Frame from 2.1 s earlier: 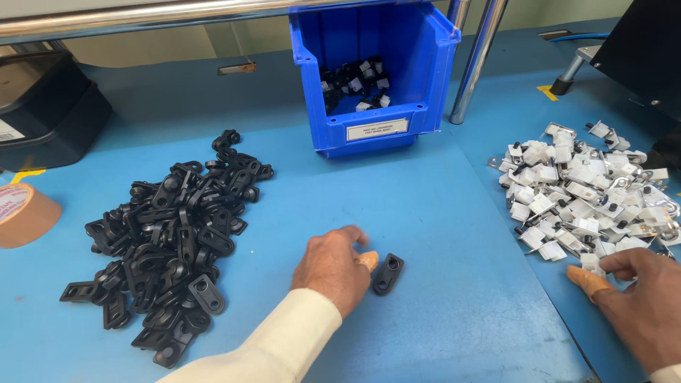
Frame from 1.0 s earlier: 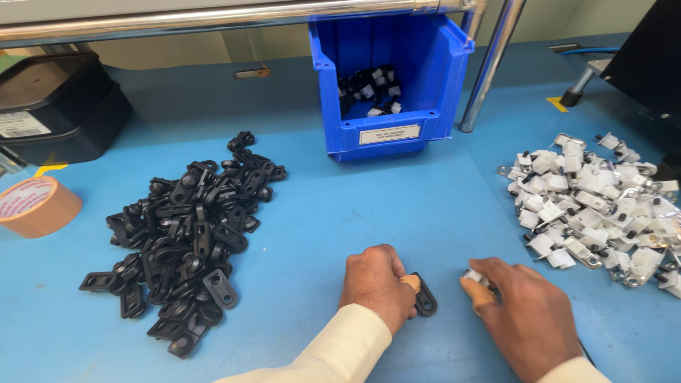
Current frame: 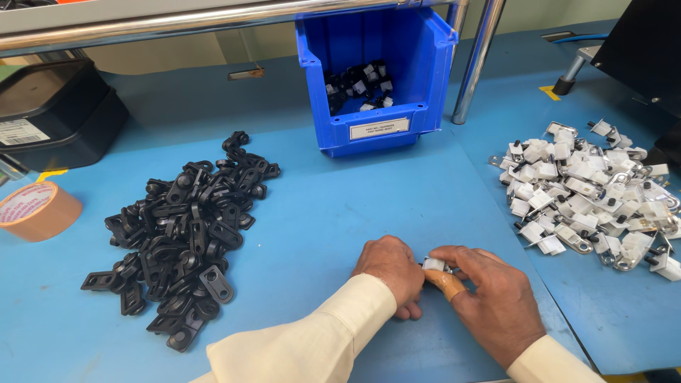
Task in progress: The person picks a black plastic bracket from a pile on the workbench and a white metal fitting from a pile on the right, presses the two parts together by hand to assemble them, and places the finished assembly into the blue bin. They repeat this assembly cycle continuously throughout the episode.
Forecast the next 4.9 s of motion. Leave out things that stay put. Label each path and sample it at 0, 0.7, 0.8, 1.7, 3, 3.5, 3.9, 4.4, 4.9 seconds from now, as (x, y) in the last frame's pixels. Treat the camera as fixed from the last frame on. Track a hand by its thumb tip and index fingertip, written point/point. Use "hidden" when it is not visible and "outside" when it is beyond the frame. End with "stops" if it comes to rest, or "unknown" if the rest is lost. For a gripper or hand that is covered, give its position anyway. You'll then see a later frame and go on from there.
black plastic bracket: (431, 276) (419, 267) (419, 265) (424, 275) (416, 272) (411, 259) (406, 260) (422, 263) (418, 243)
white metal fitting: (435, 265) (428, 259) (429, 257) (422, 252) (412, 268) (405, 260) (403, 258) (419, 258) (419, 240)
left hand: (408, 275)/(417, 285) (412, 293)/(415, 290) (413, 285)/(412, 285) (405, 275)/(407, 273) (420, 282)/(409, 256) (413, 278)/(401, 252) (412, 268)/(396, 254) (400, 272)/(407, 254) (410, 264)/(413, 253)
right hand: (445, 281)/(435, 253) (441, 275)/(422, 243) (452, 278)/(421, 249) (425, 257)/(420, 242) (438, 264)/(427, 264) (436, 284)/(423, 275) (431, 267)/(420, 274) (435, 238)/(425, 247) (437, 253)/(425, 248)

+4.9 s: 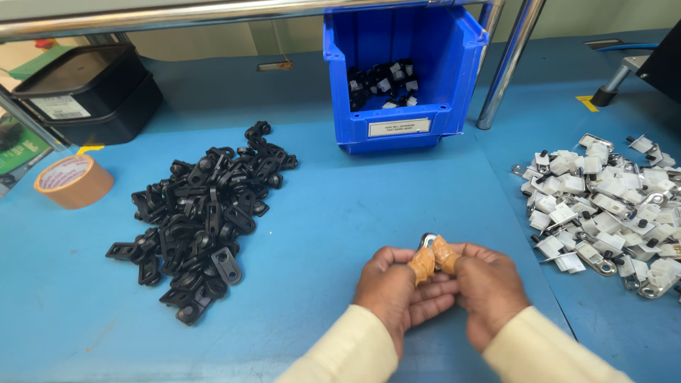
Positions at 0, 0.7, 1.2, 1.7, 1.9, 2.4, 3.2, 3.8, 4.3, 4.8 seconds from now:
black plastic bracket: (428, 247) (421, 262) (420, 263) (427, 263) (436, 266) (437, 270) (428, 272) hidden hidden hidden
white metal fitting: (429, 244) (427, 261) (423, 264) (430, 266) (438, 269) (438, 269) (433, 268) hidden hidden hidden
left hand: (417, 267)/(422, 256) (425, 272)/(416, 271) (413, 279)/(417, 273) (411, 277)/(416, 273) (421, 277)/(423, 274) (434, 275)/(424, 276) (423, 287)/(424, 272) (255, 217)/(255, 209) (273, 181)/(278, 175) (282, 199)/(294, 169)
right hand: (447, 259)/(435, 253) (454, 255)/(439, 254) (447, 263)/(427, 246) (449, 278)/(437, 256) (457, 273)/(446, 255) (466, 254)/(448, 258) (454, 263)/(443, 262) (437, 276)/(430, 265) (437, 306)/(430, 289) (673, 307)/outside

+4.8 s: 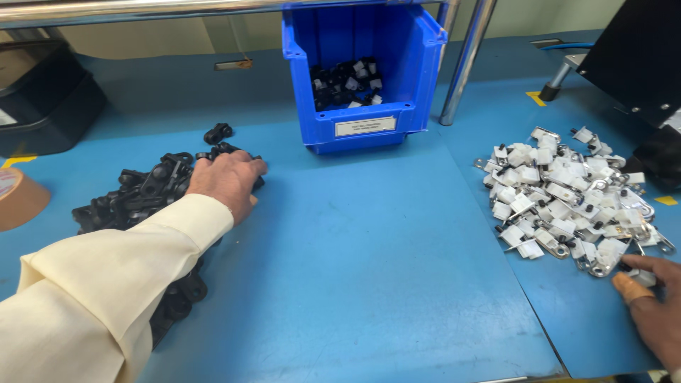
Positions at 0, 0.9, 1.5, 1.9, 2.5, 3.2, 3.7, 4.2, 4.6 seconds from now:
black plastic bracket: (256, 181) (346, 247) (377, 259) (397, 267) (390, 265) (394, 269) (396, 271) (391, 262) (388, 255)
white metal fitting: (642, 277) (442, 253) (419, 248) (406, 245) (395, 247) (388, 250) (390, 246) stops
left hand: (251, 201)/(263, 169) (340, 254)/(342, 227) (368, 251)/(361, 246) (378, 261)/(369, 239) (375, 258)/(373, 262) (368, 252)/(373, 261) (368, 256)/(371, 264) (371, 251)/(378, 262) (377, 273)/(382, 270)
right hand: (614, 277)/(628, 258) (438, 262)/(438, 236) (415, 257)/(420, 234) (409, 256)/(404, 236) (406, 264)/(397, 233) (402, 263)/(384, 236) (390, 259)/(386, 241) (411, 261)/(391, 240) (411, 250)/(397, 242)

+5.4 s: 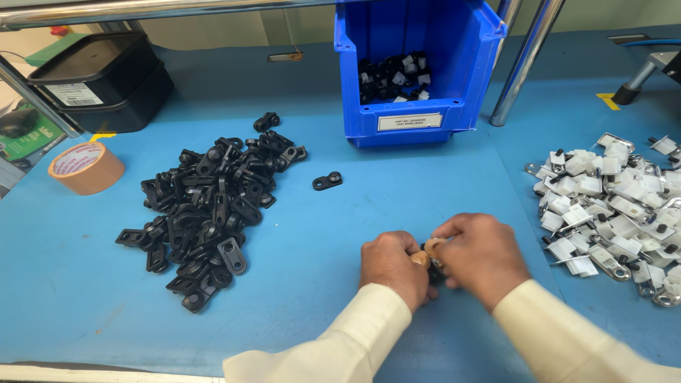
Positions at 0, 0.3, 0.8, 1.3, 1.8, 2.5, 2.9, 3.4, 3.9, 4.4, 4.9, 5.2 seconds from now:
black plastic bracket: (432, 270) (436, 269) (418, 257) (430, 265) (436, 262) (430, 261) (423, 254) (437, 264) (445, 251) (442, 256) (444, 258) (447, 259)
white metal fitting: (434, 255) (437, 259) (423, 254) (430, 263) (438, 264) (428, 259) (426, 254) (439, 264) (446, 251) (443, 253) (446, 256) (448, 258)
left hand: (417, 263)/(424, 266) (420, 268)/(427, 273) (418, 272)/(403, 240) (432, 278)/(428, 251) (439, 278)/(436, 254) (429, 269)/(416, 249) (420, 274)/(414, 250) (431, 275)/(415, 245) (433, 270)/(439, 259) (429, 268)/(434, 262) (435, 272)/(432, 269) (426, 276)/(433, 268)
right hand: (435, 245)/(440, 239) (444, 242)/(442, 244) (442, 246)/(442, 260) (463, 270)/(448, 260) (460, 282)/(447, 272) (456, 262)/(446, 275) (453, 271)/(439, 268) (463, 266)/(455, 264) (474, 238)/(464, 247) (471, 246)/(455, 260) (465, 244)/(451, 249) (481, 289)/(457, 247)

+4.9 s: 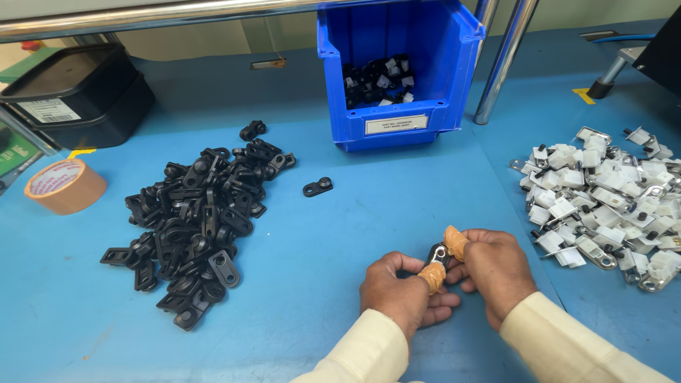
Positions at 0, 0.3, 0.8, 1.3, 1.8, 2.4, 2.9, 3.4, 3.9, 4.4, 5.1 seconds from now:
black plastic bracket: (437, 257) (440, 259) (439, 262) (410, 135) hidden hidden hidden hidden hidden hidden hidden
white metal fitting: (439, 255) (441, 258) (440, 255) (406, 127) hidden hidden hidden hidden hidden hidden hidden
black plastic bracket: (317, 187) (317, 187) (317, 187) (317, 187) (320, 186) (345, 210) (397, 239) (415, 255) (416, 262) (445, 269) (447, 270)
white metal fitting: (569, 257) (569, 257) (569, 257) (569, 257) (569, 257) (569, 257) (585, 262) (570, 277) (492, 256) (474, 248) (457, 254)
left hand: (430, 273)/(427, 270) (420, 277)/(427, 269) (441, 282)/(425, 247) (371, 256)/(366, 252) (316, 197)/(315, 179) (352, 228)/(337, 206) (406, 256)/(401, 231) (402, 264)/(413, 239) (411, 260)/(401, 248) (430, 262)/(419, 260) (423, 268)/(434, 277)
right hand: (457, 243)/(443, 248) (476, 286)/(450, 246) (463, 244)/(452, 249) (443, 141)/(435, 129) (517, 37)/(501, 2) (562, 248)/(572, 226) (575, 277)/(581, 237) (586, 310)/(585, 268) (490, 272)/(501, 251) (482, 262)/(480, 238) (466, 275)/(461, 243)

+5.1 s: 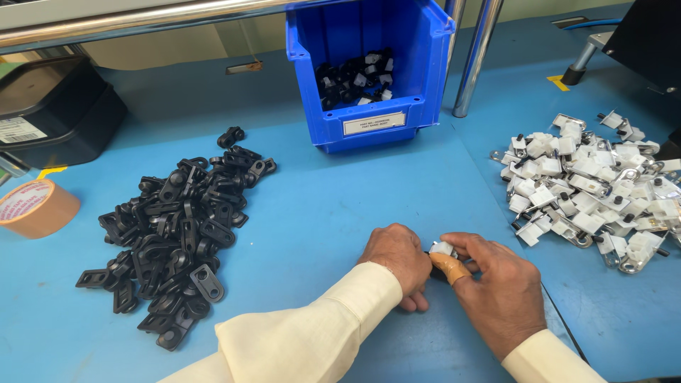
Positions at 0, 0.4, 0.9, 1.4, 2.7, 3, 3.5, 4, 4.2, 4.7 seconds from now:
black plastic bracket: (434, 267) (429, 261) (424, 254) (433, 268) (421, 257) (415, 260) (421, 267) (410, 260) stops
white metal fitting: (443, 250) (435, 258) (433, 248) (432, 246) (427, 253) (417, 251) (416, 263) (407, 260) stops
left hand: (412, 265)/(423, 273) (411, 253)/(421, 261) (419, 275)/(420, 277) (416, 261)/(419, 274) (444, 275)/(417, 256) (420, 272)/(405, 247) (426, 278)/(420, 250) (415, 276)/(406, 251) (421, 280)/(412, 247) (420, 267)/(401, 250)
right hand: (455, 269)/(448, 238) (441, 270)/(434, 242) (445, 260)/(428, 233) (443, 254)/(427, 238) (436, 248)/(434, 238) (426, 231)/(427, 239) (432, 259)/(436, 267) (442, 291)/(424, 259) (440, 280)/(431, 276) (437, 262)/(429, 273)

